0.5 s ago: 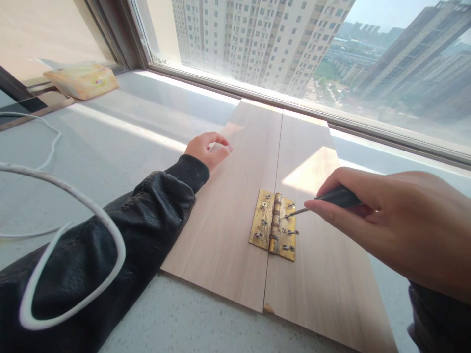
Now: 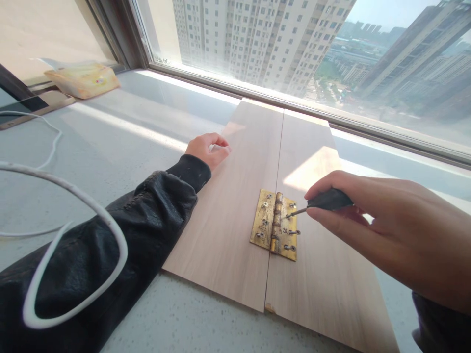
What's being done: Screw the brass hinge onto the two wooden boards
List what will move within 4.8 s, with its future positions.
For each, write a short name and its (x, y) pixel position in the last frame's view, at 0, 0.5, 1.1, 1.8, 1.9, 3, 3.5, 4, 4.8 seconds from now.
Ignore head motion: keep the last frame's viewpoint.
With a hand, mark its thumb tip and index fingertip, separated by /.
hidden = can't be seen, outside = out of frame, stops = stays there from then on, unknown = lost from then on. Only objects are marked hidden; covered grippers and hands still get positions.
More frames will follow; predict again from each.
black-handled screwdriver: (321, 202) (329, 198) (327, 197) (303, 196) (306, 195) (326, 213) (329, 213) (325, 201) (294, 203)
left hand: (228, 149)/(227, 149) (226, 150)/(226, 151) (227, 149)/(226, 150) (274, 150)/(247, 166) (296, 167)/(268, 179) (311, 195)/(284, 185) (355, 224)/(299, 201) (345, 221)/(309, 203) (321, 191)/(274, 183)
right hand: (311, 213)/(313, 213) (303, 198)/(331, 206) (303, 201)/(292, 190) (308, 180)/(287, 198) (307, 184)/(289, 199) (338, 199)/(315, 227) (335, 208)/(297, 213) (362, 191)/(323, 187) (327, 176)/(334, 195)

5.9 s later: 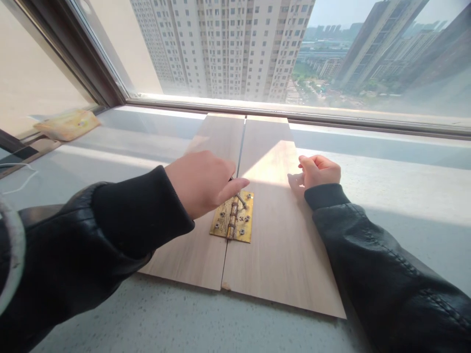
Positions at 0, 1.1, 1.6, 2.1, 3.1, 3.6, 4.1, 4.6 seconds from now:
left hand: (246, 181)/(218, 189) (245, 193)/(214, 193) (262, 181)/(216, 196) (244, 190)/(213, 199) (243, 179)/(216, 193) (249, 184)/(222, 194) (257, 183)/(218, 190) (249, 191)/(219, 192)

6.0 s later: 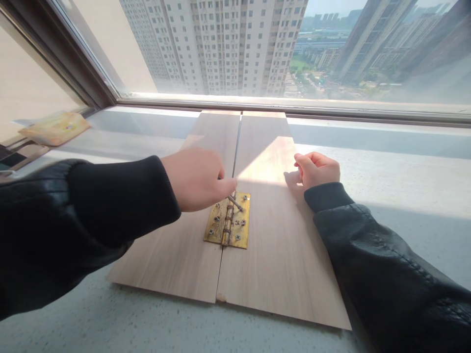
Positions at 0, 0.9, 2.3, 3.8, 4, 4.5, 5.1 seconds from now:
black-handled screwdriver: (224, 188) (224, 198) (230, 204) (238, 196) (241, 201) (239, 201) (243, 197)
left hand: (234, 182)/(203, 198) (236, 195)/(205, 201) (244, 201)/(206, 210) (249, 209)/(252, 207) (250, 218)/(251, 199) (251, 214)/(248, 200) (252, 212)/(238, 203)
right hand: (295, 156)/(297, 167) (295, 156)/(297, 167) (294, 157)/(296, 168) (239, 200)/(216, 192) (239, 211)/(234, 197) (231, 209)/(234, 190) (227, 207)/(249, 197)

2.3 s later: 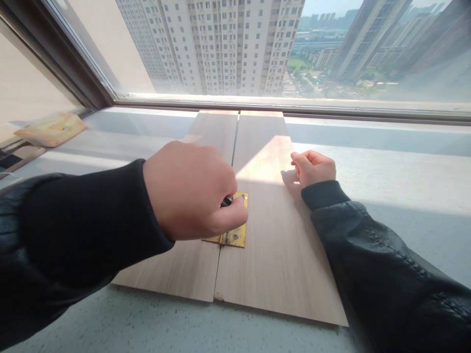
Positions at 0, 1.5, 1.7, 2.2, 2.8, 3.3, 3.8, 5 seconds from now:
black-handled screwdriver: (227, 202) (235, 194) (238, 199) (236, 198) (240, 195) (240, 202) (239, 190) (234, 190)
left hand: (241, 199)/(202, 208) (246, 207)/(249, 204) (247, 216)/(248, 197) (248, 212)/(246, 198) (249, 209)/(235, 201) (249, 218)/(250, 204) (248, 208)/(242, 201) (244, 203)/(238, 203)
right hand: (292, 155)/(295, 166) (236, 197)/(213, 190) (235, 208)/(231, 194) (228, 206)/(231, 187) (225, 205)/(246, 194) (237, 203)/(232, 200) (219, 193)/(251, 196) (219, 191)/(241, 189)

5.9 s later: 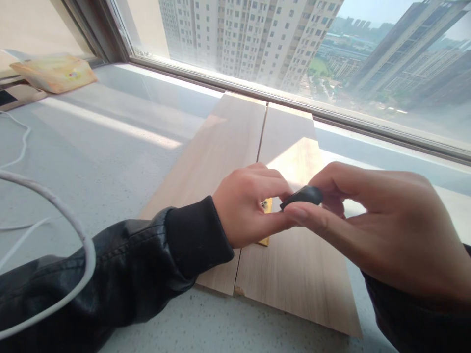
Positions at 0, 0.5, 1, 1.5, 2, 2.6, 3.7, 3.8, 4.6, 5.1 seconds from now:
black-handled screwdriver: (297, 199) (319, 232) (298, 201) (303, 214) (301, 200) (302, 222) (296, 214) (293, 212) (300, 222) (298, 206)
left hand: (312, 220)/(296, 214) (308, 241)/(323, 218) (314, 226)/(292, 216) (314, 241)/(319, 237) (310, 222)/(296, 215) (306, 245)/(320, 242) (308, 237)/(302, 232) (314, 235)/(298, 220) (317, 242)/(315, 233) (312, 228)/(291, 230)
right hand: (290, 207)/(320, 213) (304, 249)/(307, 238) (280, 202)/(296, 210) (302, 228)/(298, 215) (286, 202)/(307, 207) (301, 233)/(298, 224) (290, 216)/(304, 220) (287, 208)/(305, 216) (299, 229)/(304, 223) (286, 209)/(297, 211)

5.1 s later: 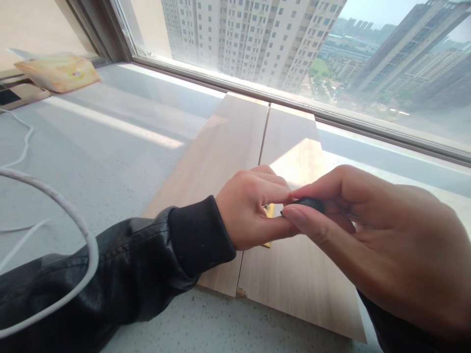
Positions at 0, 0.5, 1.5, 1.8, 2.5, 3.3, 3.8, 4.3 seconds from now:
black-handled screwdriver: (300, 206) (300, 225) (310, 216) (297, 204) (306, 201) (304, 204) (307, 223) (304, 203)
left hand: (314, 228)/(293, 230) (316, 257)/(311, 244) (318, 236)/(315, 222) (330, 242)/(308, 205) (320, 222)/(310, 214) (320, 224)/(300, 219) (312, 242)/(316, 238) (322, 226)/(294, 209)
right hand: (288, 208)/(299, 211) (307, 243)/(297, 227) (317, 228)/(313, 214) (298, 207)/(321, 214) (299, 206)/(322, 198) (292, 207)/(324, 217) (305, 237)/(306, 226) (291, 200)/(325, 213)

